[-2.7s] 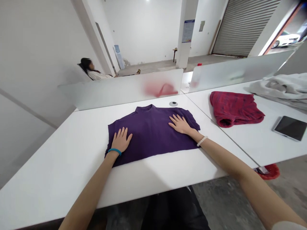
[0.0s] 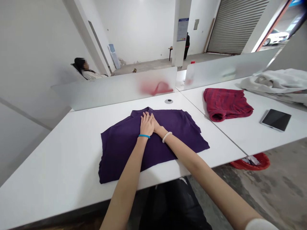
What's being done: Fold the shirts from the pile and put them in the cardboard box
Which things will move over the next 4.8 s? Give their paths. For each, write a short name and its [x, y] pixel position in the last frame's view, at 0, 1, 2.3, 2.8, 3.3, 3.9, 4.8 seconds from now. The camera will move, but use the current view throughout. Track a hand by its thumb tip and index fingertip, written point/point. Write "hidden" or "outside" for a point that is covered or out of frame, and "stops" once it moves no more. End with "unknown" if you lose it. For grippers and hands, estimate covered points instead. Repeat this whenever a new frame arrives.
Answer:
purple shirt: [153, 144] [153, 144] [136, 142] [128, 145] [125, 141] [126, 145] [126, 145]
left hand: [152, 119]/[152, 113] [136, 128]/[130, 123] unknown
right hand: [143, 125]/[141, 117] [182, 115]/[187, 114] [123, 110]/[121, 106] [108, 138]/[103, 138] [131, 163]/[124, 150] [132, 127]/[132, 121] [137, 117]/[138, 112]

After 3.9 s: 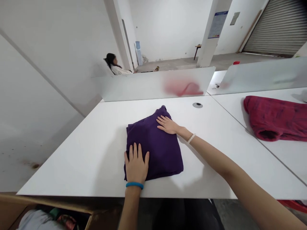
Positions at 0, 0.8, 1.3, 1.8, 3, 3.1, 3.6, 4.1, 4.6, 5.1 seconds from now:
purple shirt: [154, 144] [154, 144] [154, 144] [153, 146] [158, 148] stops
left hand: [148, 153]/[141, 144] [146, 154]/[139, 145] [138, 130]/[127, 128] [142, 128]/[139, 126] [174, 139]/[170, 129] [161, 135]/[157, 127] [169, 160]/[167, 144] [164, 131]/[158, 121] [150, 118]/[143, 113] [145, 130]/[141, 130]
right hand: [157, 127]/[156, 120] [164, 117]/[164, 112] [178, 161]/[178, 149] [179, 154]/[174, 147] [184, 163]/[187, 145] [184, 164]/[186, 146] [183, 164]/[184, 147] [183, 165]/[184, 147] stops

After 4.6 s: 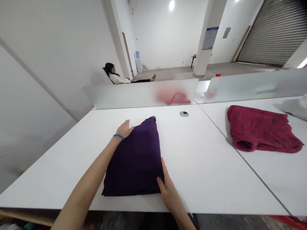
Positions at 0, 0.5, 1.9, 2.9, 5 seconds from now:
purple shirt: [136, 160] [135, 161] [138, 176] outside hidden
left hand: [135, 128]/[130, 122] [129, 139]/[127, 139] [139, 156]/[148, 149] outside unknown
right hand: [159, 177]/[162, 158] [158, 178]/[161, 159] [161, 181]/[163, 161] outside [245, 121]/[247, 118]

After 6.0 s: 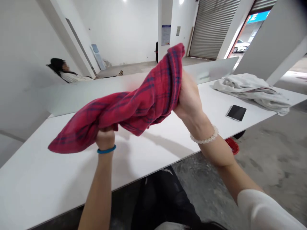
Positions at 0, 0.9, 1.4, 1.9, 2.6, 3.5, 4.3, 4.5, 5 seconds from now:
red plaid shirt: [132, 110] [134, 143] [121, 132] [127, 142] [133, 154] [135, 148] [120, 152] [120, 151] hidden
left hand: [108, 119]/[108, 121] [110, 130]/[111, 131] unknown
right hand: [169, 58]/[157, 73] [152, 130]/[148, 128] [160, 122]/[160, 127] [173, 161]/[156, 160] [143, 134]/[141, 126] [149, 114]/[148, 115] [146, 119]/[145, 120] [150, 127]/[148, 129] unknown

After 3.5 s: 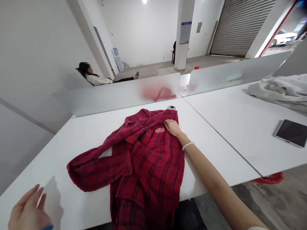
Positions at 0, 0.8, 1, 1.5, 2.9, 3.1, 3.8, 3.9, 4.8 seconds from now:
red plaid shirt: [146, 160] [130, 167] [130, 169] hidden [155, 161] [155, 162] [156, 175] [155, 169] [151, 159]
left hand: [41, 189]/[42, 175] [77, 207]/[86, 199] [73, 200]/[80, 193] [122, 150]/[124, 141] [98, 183]/[104, 173] [136, 224]/[137, 202] unknown
right hand: [164, 123]/[163, 123] [161, 131]/[160, 131] [167, 146]/[164, 148] unknown

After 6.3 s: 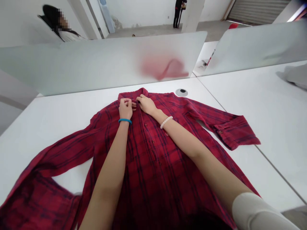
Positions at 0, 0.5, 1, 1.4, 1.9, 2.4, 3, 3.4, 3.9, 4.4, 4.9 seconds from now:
red plaid shirt: [153, 160] [153, 159] [154, 159] [155, 159] [153, 156] [156, 163] [154, 163] [153, 166] [151, 162] [151, 162] [153, 167]
left hand: [130, 100]/[129, 100] [131, 101]/[130, 100] [134, 102]/[132, 100] [135, 102]/[133, 97] [136, 110]/[140, 109] [144, 134]/[148, 133] [141, 136]/[143, 132] [139, 136]/[138, 133] [143, 148]/[143, 137] [136, 156]/[140, 142] [144, 161]/[144, 155]
right hand: [139, 101]/[136, 102] [139, 100]/[136, 101] [139, 98]/[139, 94] [138, 97]/[138, 102] [139, 106]/[141, 109] [164, 155]/[153, 153] [164, 163]/[158, 160] [164, 163]/[155, 160] [158, 167]/[153, 151] [165, 168]/[158, 155] [170, 193]/[165, 192]

